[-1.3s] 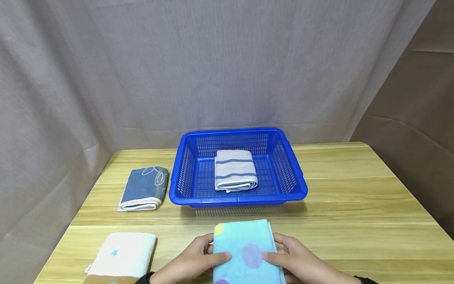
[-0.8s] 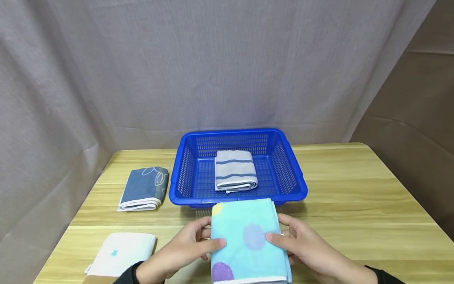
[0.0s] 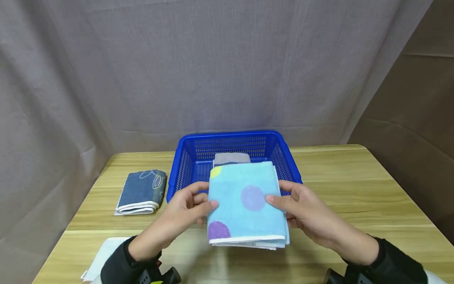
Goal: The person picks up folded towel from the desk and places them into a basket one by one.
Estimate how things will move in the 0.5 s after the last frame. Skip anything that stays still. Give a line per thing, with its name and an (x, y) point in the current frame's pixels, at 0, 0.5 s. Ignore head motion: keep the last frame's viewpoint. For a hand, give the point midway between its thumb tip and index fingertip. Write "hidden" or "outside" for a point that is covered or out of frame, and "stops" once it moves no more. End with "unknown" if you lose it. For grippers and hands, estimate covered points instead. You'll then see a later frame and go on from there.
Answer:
light blue polka-dot towel: (247, 204) (246, 190)
left hand: (223, 194) (223, 179)
right hand: (274, 190) (274, 177)

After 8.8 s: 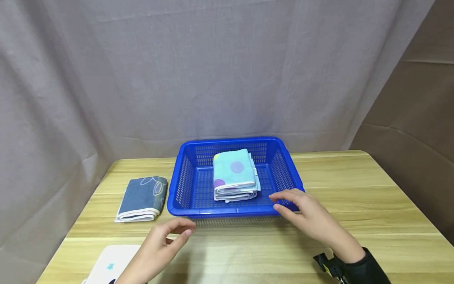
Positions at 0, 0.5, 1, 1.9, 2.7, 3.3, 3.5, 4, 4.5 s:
white and brown star towel: (112, 267) (112, 267) (112, 267) (112, 267) (128, 271) (157, 270) (165, 271) (185, 274) (206, 274)
left hand: (202, 226) (207, 227) (164, 225) unknown

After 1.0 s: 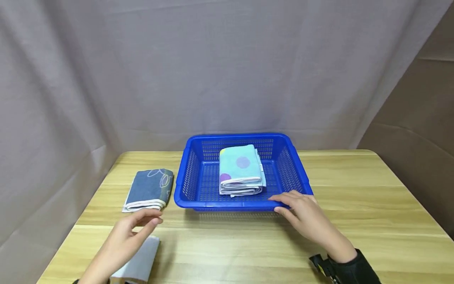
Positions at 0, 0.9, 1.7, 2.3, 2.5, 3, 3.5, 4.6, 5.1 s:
white and brown star towel: (141, 263) (141, 263) (139, 257) (166, 258) (173, 259) (192, 263) (212, 265) (238, 266) (238, 264)
right hand: (279, 202) (279, 203) (279, 203) (279, 203) (279, 203) (279, 203) (279, 203) (279, 203) (321, 195)

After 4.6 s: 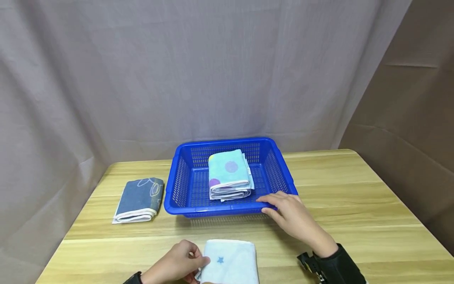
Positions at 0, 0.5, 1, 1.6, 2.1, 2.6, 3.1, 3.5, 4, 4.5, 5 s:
white and brown star towel: (229, 267) (230, 265) (230, 265) (236, 261) (238, 260) (238, 260) (239, 258) (237, 256) (235, 260) (236, 258) (239, 255)
left hand: (213, 262) (202, 259) (203, 261) (211, 256) (214, 253) (223, 259) (229, 261) (232, 263) (230, 268) (228, 267) (228, 255)
right hand: (266, 203) (304, 194) (283, 253) (269, 253) (263, 257) (253, 256) (254, 251) (252, 254) (252, 259) (253, 255) (257, 247)

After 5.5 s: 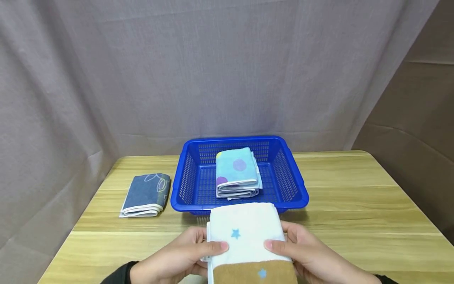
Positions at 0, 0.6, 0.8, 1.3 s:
white and brown star towel: (250, 248) (253, 230) (253, 223) (248, 197)
left hand: (236, 243) (239, 220) (237, 211) (234, 192)
right hand: (269, 233) (273, 212) (271, 203) (267, 184)

